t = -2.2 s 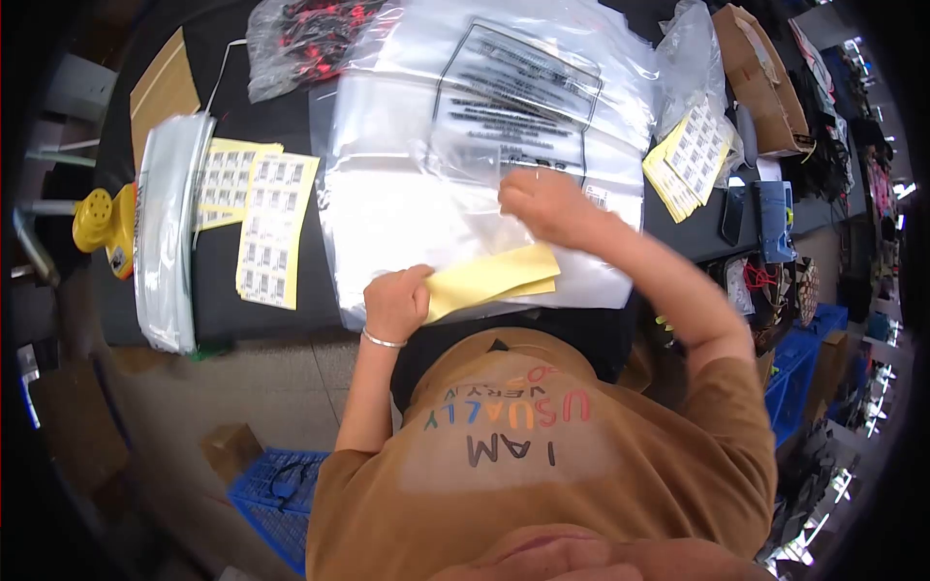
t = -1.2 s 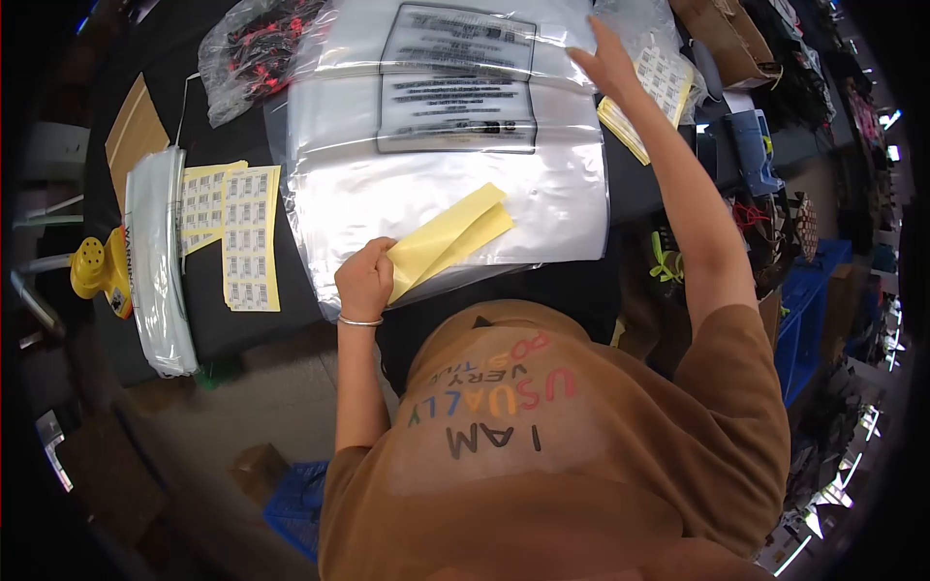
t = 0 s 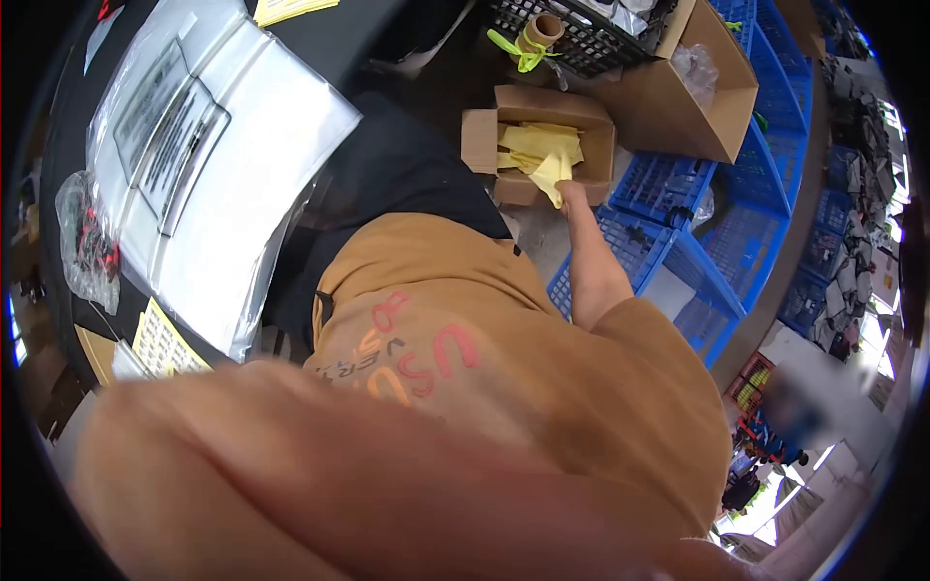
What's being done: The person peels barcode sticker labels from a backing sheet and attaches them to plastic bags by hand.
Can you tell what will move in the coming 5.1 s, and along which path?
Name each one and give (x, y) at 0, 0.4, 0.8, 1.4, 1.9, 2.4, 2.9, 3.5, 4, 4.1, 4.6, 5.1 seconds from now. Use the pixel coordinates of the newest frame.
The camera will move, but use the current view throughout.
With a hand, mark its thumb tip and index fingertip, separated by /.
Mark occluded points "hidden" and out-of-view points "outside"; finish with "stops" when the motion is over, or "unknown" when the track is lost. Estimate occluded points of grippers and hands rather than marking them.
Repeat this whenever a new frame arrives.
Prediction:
empty yellow backing sheet: (549, 171) (541, 147) (541, 147) hidden hidden hidden hidden hidden hidden hidden hidden hidden
yellow sheet of barcode labels: (169, 346) (169, 346) (169, 346) (169, 346) (169, 346) (169, 346) (204, 360) (189, 308) (246, 249) (257, 239) (256, 261) (254, 284)
small white barcode label: hidden hidden hidden hidden hidden hidden hidden hidden hidden hidden (204, 237) (193, 267)
left hand: (223, 337)/(223, 351) (140, 408)/(158, 433) unknown
right hand: (553, 180)/(554, 182) (534, 177)/(531, 185) (500, 190)/(501, 190) (414, 156)/(422, 158) (434, 135)/(442, 136) (462, 128)/(469, 128) (480, 109)/(485, 108) (271, 252)/(277, 248) (247, 209)/(249, 203) (247, 213)/(248, 204) (214, 219)/(214, 209) (195, 255)/(184, 251)

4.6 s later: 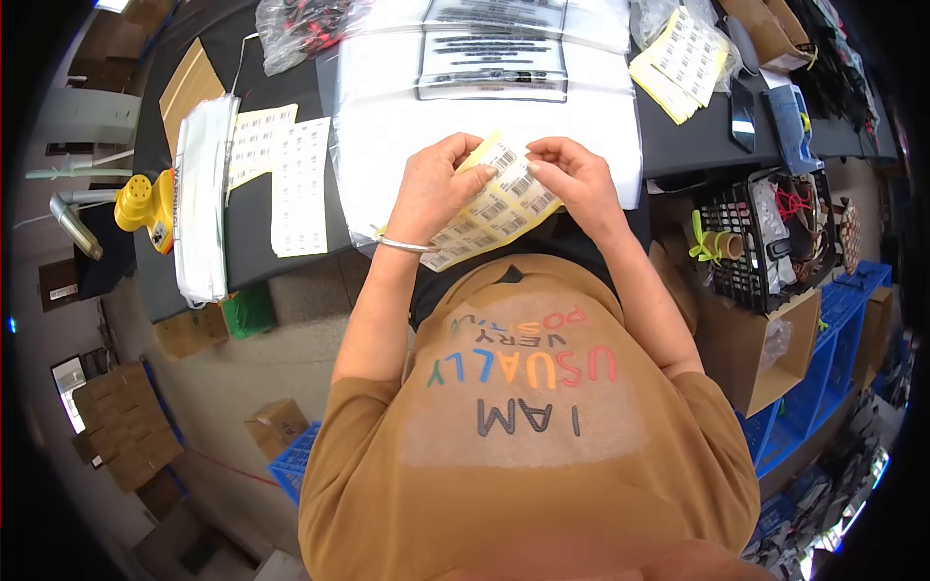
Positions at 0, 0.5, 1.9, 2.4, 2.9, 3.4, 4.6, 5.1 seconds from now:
yellow sheet of barcode labels: (491, 206) (482, 221) (490, 234) (486, 233) (496, 237) (479, 247) stops
small white barcode label: (504, 155) (490, 166) (484, 189) (487, 178) (590, 122) (584, 97) stops
left hand: (491, 169)/(483, 155) (477, 166)/(482, 167) (474, 177)/(479, 197) (475, 176)/(477, 199) (506, 174)/(502, 177) (534, 200)/(528, 197) (533, 199)/(526, 197) (522, 195)/(518, 190)
right hand: (538, 162)/(532, 152) (513, 166)/(511, 154) (507, 183)/(505, 181) (503, 186)/(500, 179) (602, 119)/(603, 116) (602, 92)/(600, 94) (585, 99)/(592, 98) (604, 87)/(610, 86)

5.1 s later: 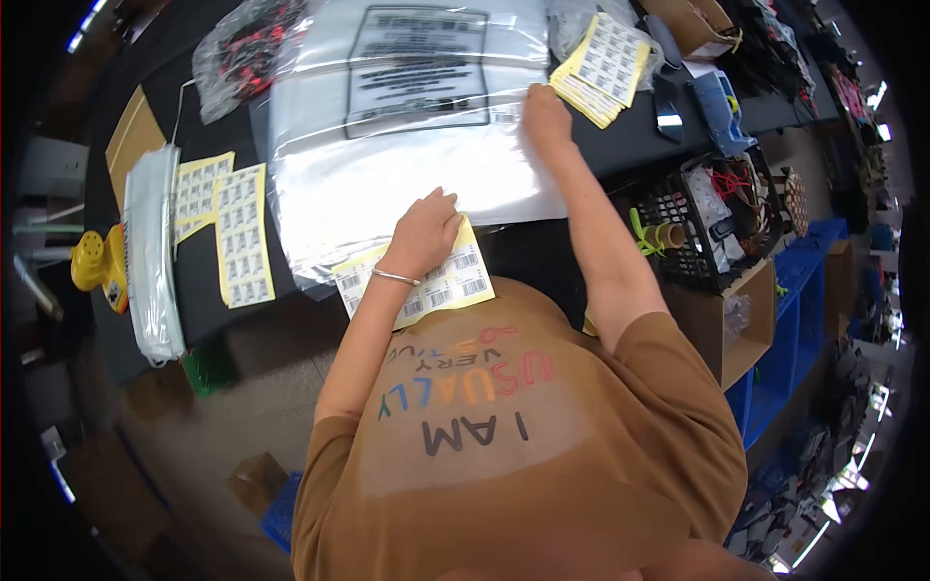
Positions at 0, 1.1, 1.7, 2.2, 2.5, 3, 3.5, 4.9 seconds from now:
yellow sheet of barcode labels: (416, 276) (393, 291) (364, 222) (388, 247) (392, 245) (453, 231) (444, 239) (444, 253)
clear plastic bag with warning print: (418, 131) (416, 135) (409, 107) (420, 54) (421, 27) hidden hidden hidden
left hand: (455, 220)/(450, 215) (411, 250)/(406, 255) (448, 197)/(441, 197) (463, 230)/(458, 231) (452, 234)/(446, 235) (469, 177)/(461, 176) (439, 222)/(437, 213) (447, 211)/(442, 223)
right hand: (526, 103)/(533, 101) (499, 158)/(505, 161) (446, 120)/(461, 125) outside (473, 163)/(467, 121) (504, 189)/(497, 181) (481, 199)/(482, 193) (468, 211)/(471, 205)

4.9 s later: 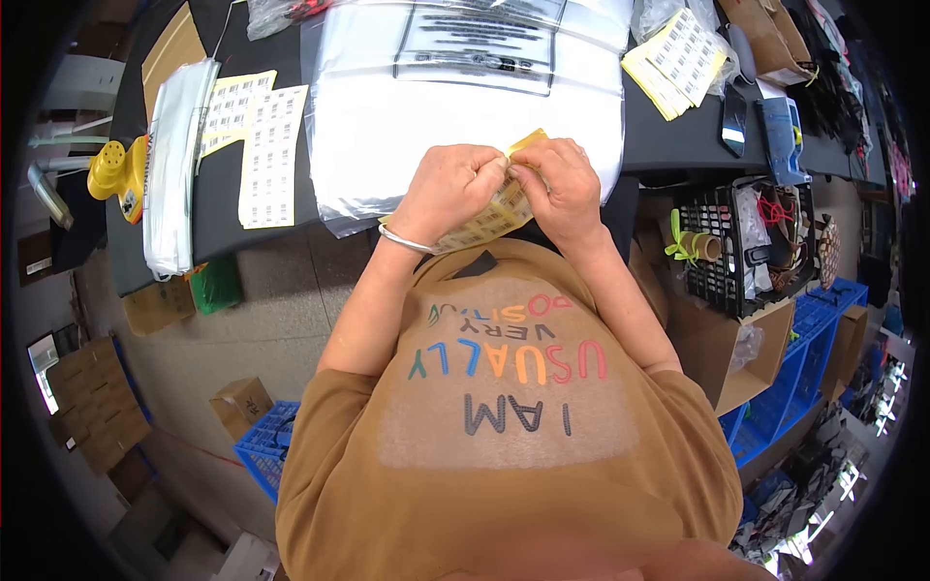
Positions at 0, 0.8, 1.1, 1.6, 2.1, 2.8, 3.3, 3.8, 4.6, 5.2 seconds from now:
yellow sheet of barcode labels: (487, 208) (489, 212) (470, 222) (470, 215) (475, 213) (472, 237) (472, 218) (475, 205) (472, 198) (494, 164)
clear plastic bag with warning print: (471, 87) (471, 87) (471, 87) (471, 87) (471, 87) (471, 87) (467, 84) (470, 85) (491, 3) outside
small white barcode label: (510, 161) (519, 190) (501, 201) (563, 92) (563, 90) (563, 89) (563, 89) hidden hidden hidden
left hand: (500, 164)/(491, 176) (484, 164)/(480, 178) (480, 152)/(474, 165) (480, 176)/(476, 176) (482, 172)/(477, 174) (478, 203)/(467, 206) (463, 196)/(454, 204) (504, 187)/(496, 185) (499, 180)/(489, 181) (483, 141)/(477, 135)
right hand: (522, 169)/(527, 163) (519, 205)/(530, 190) (511, 207)/(519, 199) (574, 94)/(580, 94) (561, 99)/(578, 98) (529, 158)/(530, 140) (531, 156)/(533, 137) (541, 98)/(551, 117) outside (536, 149)/(527, 147)

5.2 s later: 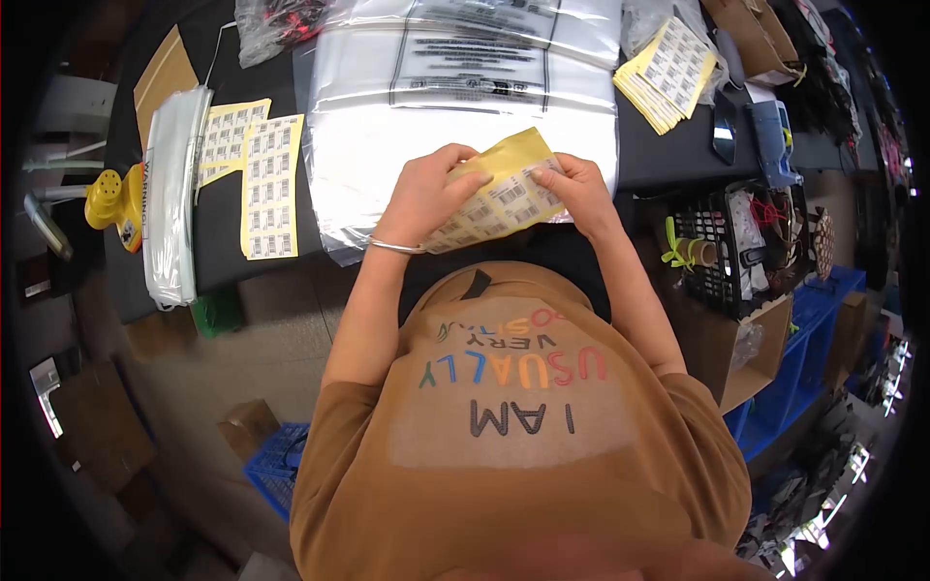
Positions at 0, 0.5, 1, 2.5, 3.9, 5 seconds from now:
yellow sheet of barcode labels: (494, 192) (484, 231) (481, 243) (468, 238) (497, 227) (504, 265)
small white barcode label: hidden hidden (488, 187) (474, 213) (556, 114) (557, 111)
left hand: (483, 171)/(477, 164) (483, 201)/(488, 183) (485, 186)/(489, 181) (466, 195)/(463, 209) (493, 212)/(487, 215) (500, 265)/(489, 265)
right hand: (534, 175)/(525, 172) (515, 184)/(517, 171) (504, 187)/(505, 184) (482, 217)/(489, 206) (548, 121)/(572, 121) (520, 170)/(528, 165)

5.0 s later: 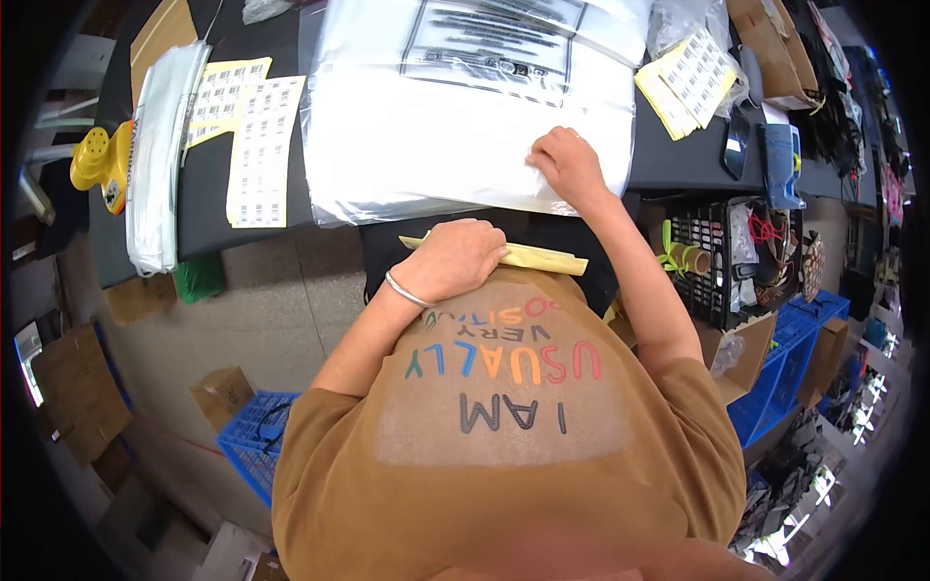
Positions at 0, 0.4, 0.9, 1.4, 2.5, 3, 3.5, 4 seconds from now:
yellow sheet of barcode labels: (506, 256) (488, 206) (489, 201) (494, 199) (522, 192) (528, 152) (491, 173) (479, 192)
clear plastic bag with warning print: (477, 90) (479, 85) outside outside outside stops
left hand: (501, 255)/(490, 254) (483, 203)/(474, 205) (483, 204)/(475, 203) (490, 196)/(484, 192) (490, 149)/(484, 146) (488, 176)/(487, 159) (485, 178)/(486, 166) (472, 176)/(472, 182)
right hand: (531, 158)/(539, 153) (534, 135)/(539, 138) outside outside (542, 148)/(546, 124) (560, 141)/(577, 114) (501, 172)/(506, 167) (497, 186)/(502, 186)

